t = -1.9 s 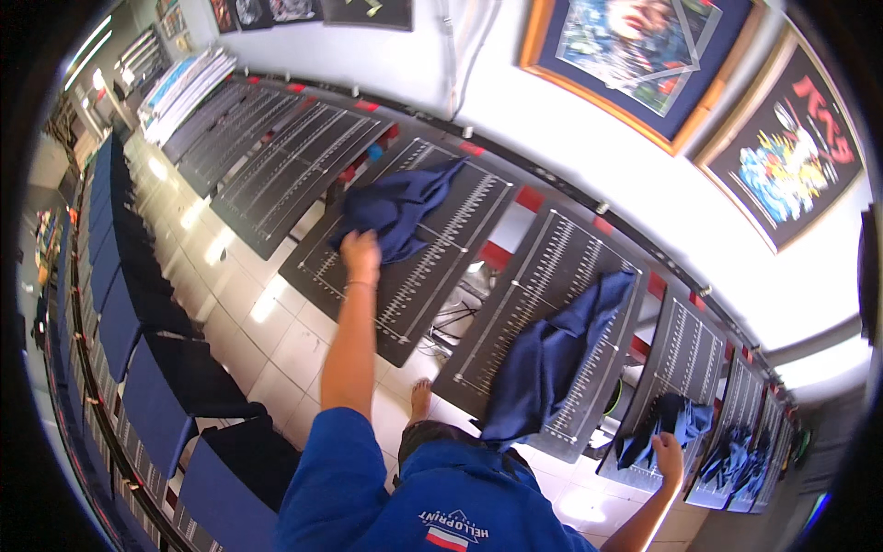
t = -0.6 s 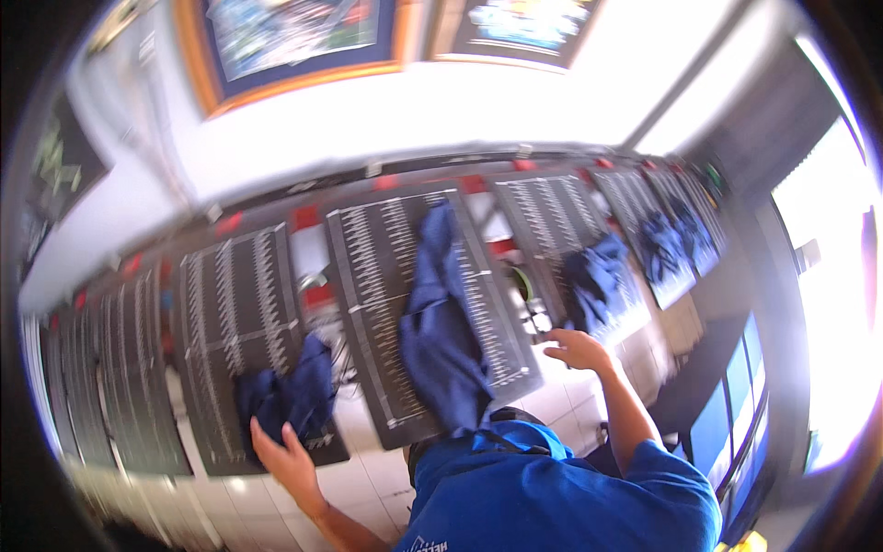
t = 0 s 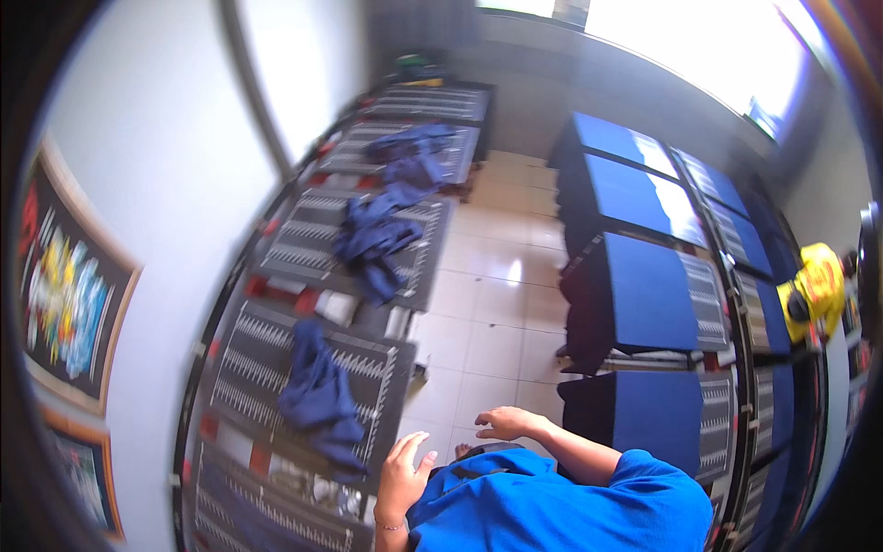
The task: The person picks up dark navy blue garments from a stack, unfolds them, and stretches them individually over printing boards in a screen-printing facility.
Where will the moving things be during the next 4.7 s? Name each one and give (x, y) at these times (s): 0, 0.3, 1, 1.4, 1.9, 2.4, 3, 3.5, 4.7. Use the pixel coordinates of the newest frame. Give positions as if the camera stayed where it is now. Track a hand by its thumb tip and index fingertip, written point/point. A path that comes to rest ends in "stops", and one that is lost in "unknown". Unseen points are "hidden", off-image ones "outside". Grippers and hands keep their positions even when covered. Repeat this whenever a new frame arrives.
left hand: (431, 453)/(422, 436) (457, 356)/(453, 344) (511, 195)/(510, 192) (522, 149)/(522, 150) (567, 82)/(568, 86) (587, 25)/(589, 25) (610, 50)/(611, 52) (609, 49)/(611, 51) (576, 133)/(574, 138)
right hand: (477, 436)/(479, 423) (509, 383)/(512, 373) (541, 238)/(543, 241) (557, 159)/(559, 163) (575, 135)/(577, 143) (573, 128)/(576, 136) (588, 131)/(592, 139) (593, 135)/(596, 142) (575, 127)/(588, 132)

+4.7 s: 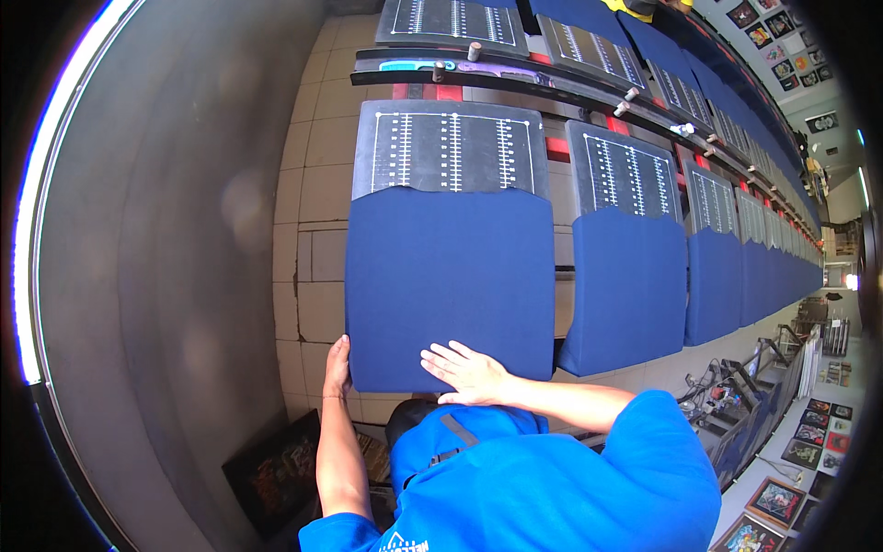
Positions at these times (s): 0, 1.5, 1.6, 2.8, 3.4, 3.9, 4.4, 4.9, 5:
left hand: (344, 334)/(360, 337) (381, 375)/(358, 352) (385, 365)/(360, 342) (494, 219)/(475, 182) (424, 325)/(403, 295) (391, 220)/(363, 194) (469, 351)/(459, 314) (577, 404)/(593, 390) (577, 423)/(587, 416)
right hand: (439, 390)/(425, 346) (387, 294)/(398, 245) (397, 318)/(403, 270) (516, 367)/(546, 341) (395, 268)/(405, 227) (518, 237)/(544, 214) (519, 346)/(548, 326) (582, 440)/(587, 432) (582, 486)/(585, 483)

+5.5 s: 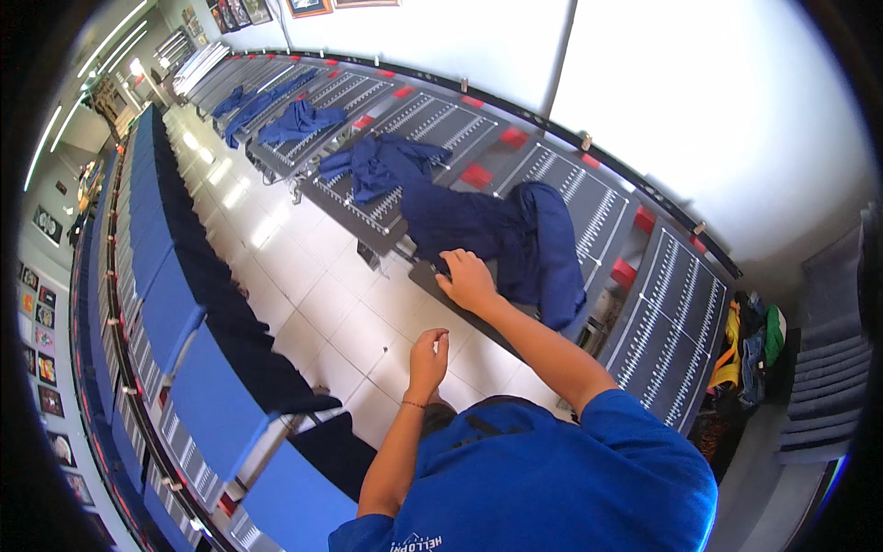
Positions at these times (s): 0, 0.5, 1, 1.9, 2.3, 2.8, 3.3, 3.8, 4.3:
navy blue T-shirt: (504, 241) (515, 223) (547, 217) (656, 133) (576, 98) (657, 144) (551, 143) (619, 158) (535, 155)
left hand: (445, 336)/(446, 334) (436, 227)/(430, 219) (557, 199)/(559, 189) (470, 32)/(470, 27) outside (708, 30)/(713, 22) (532, 134)/(529, 78) (472, 60)/(473, 50) (329, 94)/(334, 81)
right hand: (444, 276)/(448, 259) (493, 224)/(494, 225) (595, 196)/(589, 198) unknown

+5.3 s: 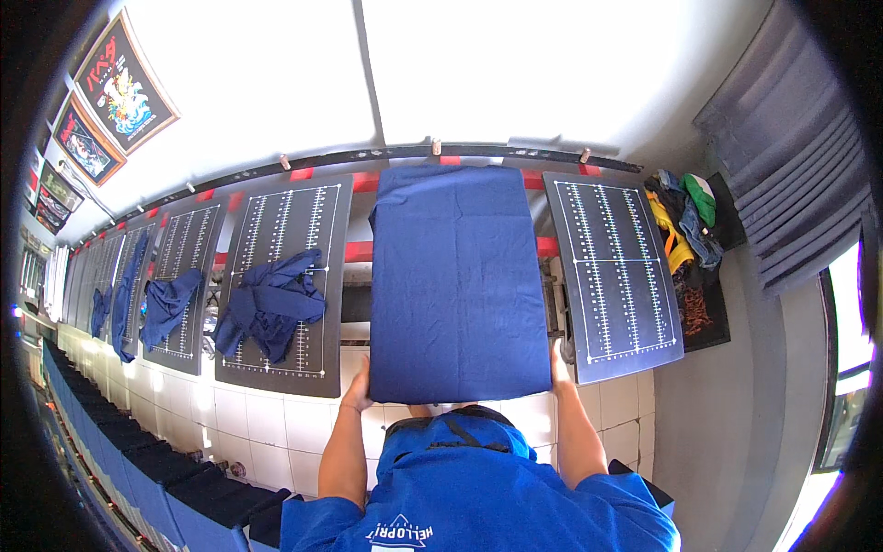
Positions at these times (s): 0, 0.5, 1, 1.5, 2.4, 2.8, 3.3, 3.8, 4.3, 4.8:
navy blue T-shirt: (458, 287) (462, 306) (458, 341) (465, 331) (459, 320) (459, 317) (461, 317) (460, 323) stops
left hand: (378, 358)/(394, 359) (365, 407)/(374, 407) (366, 448)/(365, 453) (364, 297)/(384, 301) (360, 262)/(358, 268) (359, 256)/(357, 260) (368, 262)/(362, 259) (354, 334)/(374, 341) (356, 379)/(373, 383) (350, 378)/(366, 381)
right hand: (557, 349)/(547, 352) (564, 401)/(562, 398) (557, 441)/(556, 442) (561, 308)/(546, 317) (555, 264)/(559, 265) (552, 256)/(557, 257) (547, 255)/(554, 253) (564, 321)/(545, 321) (565, 382)/(550, 385) (563, 385)/(551, 388)

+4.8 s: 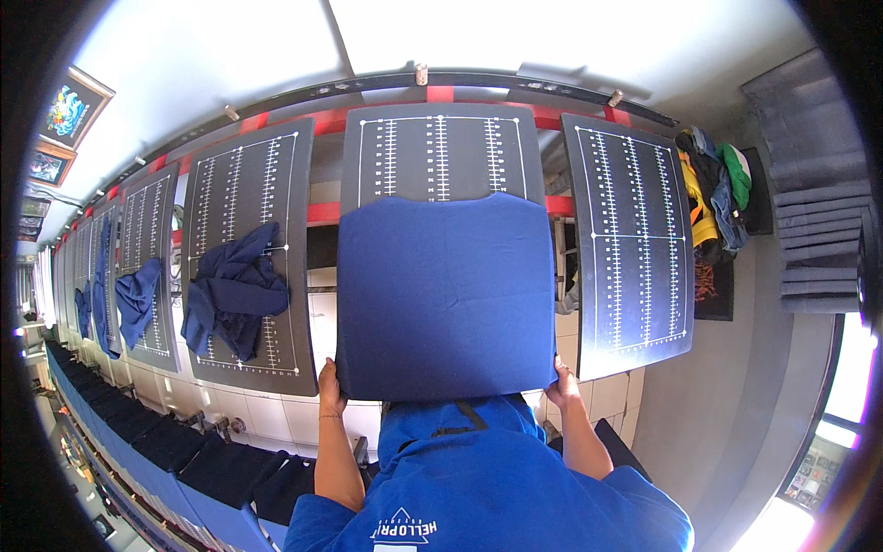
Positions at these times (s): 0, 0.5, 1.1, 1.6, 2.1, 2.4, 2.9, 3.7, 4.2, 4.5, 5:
left hand: (327, 356)/(345, 357) (325, 355)/(343, 354) (323, 355)/(342, 355) (340, 353)/(356, 355) (337, 355)/(354, 361) (334, 386)/(347, 395) (356, 427)/(350, 425) (466, 252)/(440, 219) (411, 220)/(383, 191) (436, 319)/(428, 283) (228, 322)/(217, 305)
right hand: (558, 357)/(545, 355) (557, 355)/(542, 356) (556, 357)/(540, 352) (545, 381)/(551, 381) (434, 288)/(440, 243) (402, 278)/(402, 230) (339, 262)/(351, 209) (493, 294)/(495, 251) (501, 374)/(524, 337) (438, 304)/(462, 264) (343, 357)/(359, 319)

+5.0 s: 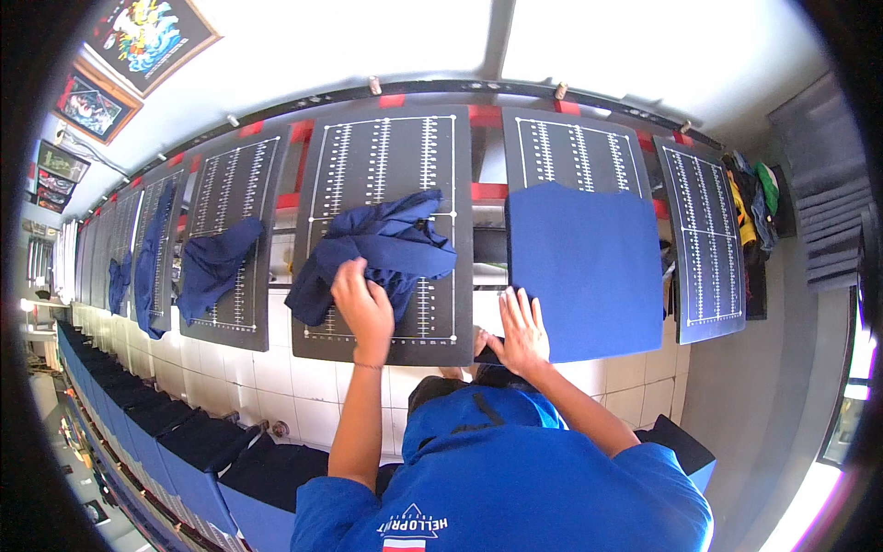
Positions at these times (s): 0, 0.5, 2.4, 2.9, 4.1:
navy blue T-shirt: (375, 257) (367, 257) (137, 121) (313, 231) (201, 315)
left hand: (373, 285)/(364, 264) (313, 287)/(305, 277) unknown
right hand: (489, 329)/(510, 290) (357, 267)/(358, 260) (259, 317)/(318, 250) (245, 138)/(212, 106) (706, 262)/(687, 228)

